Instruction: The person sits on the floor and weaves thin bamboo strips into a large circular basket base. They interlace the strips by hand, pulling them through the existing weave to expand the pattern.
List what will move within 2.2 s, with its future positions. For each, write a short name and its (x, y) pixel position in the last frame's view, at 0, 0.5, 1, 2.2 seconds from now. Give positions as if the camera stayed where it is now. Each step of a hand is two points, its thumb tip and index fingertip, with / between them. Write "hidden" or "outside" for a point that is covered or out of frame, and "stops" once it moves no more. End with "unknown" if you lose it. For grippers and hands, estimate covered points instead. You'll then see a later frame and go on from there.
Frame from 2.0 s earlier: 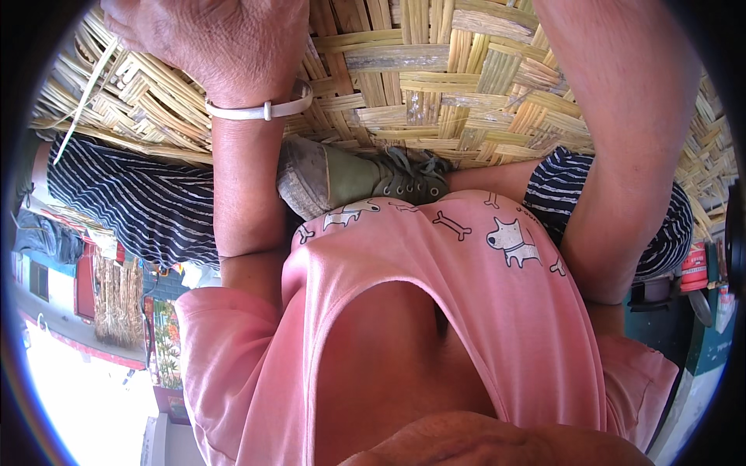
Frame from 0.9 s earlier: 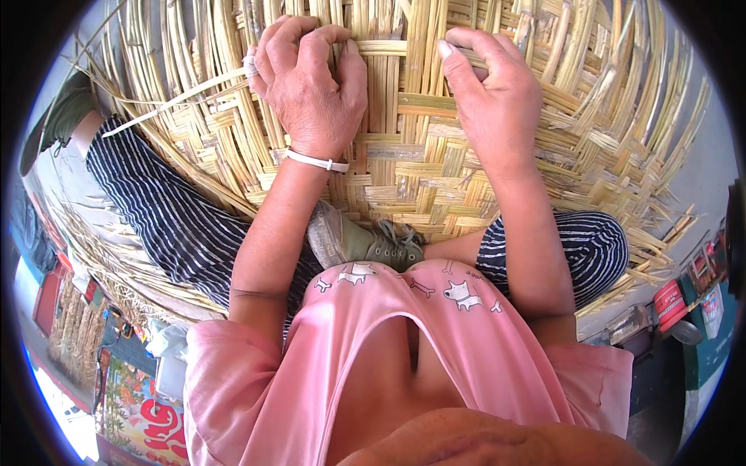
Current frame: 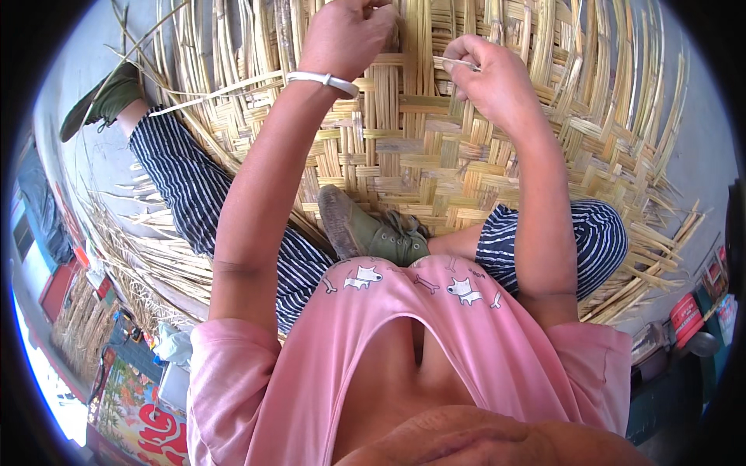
long brownish bamboo strip: (413, 35) (412, 53) (407, 45) (215, 341)
left hand: (392, 13)/(388, 16) outside unknown
right hand: (449, 62)/(450, 57) (455, 63)/(451, 58) (456, 69)/(456, 73) (393, 10)/(392, 6)

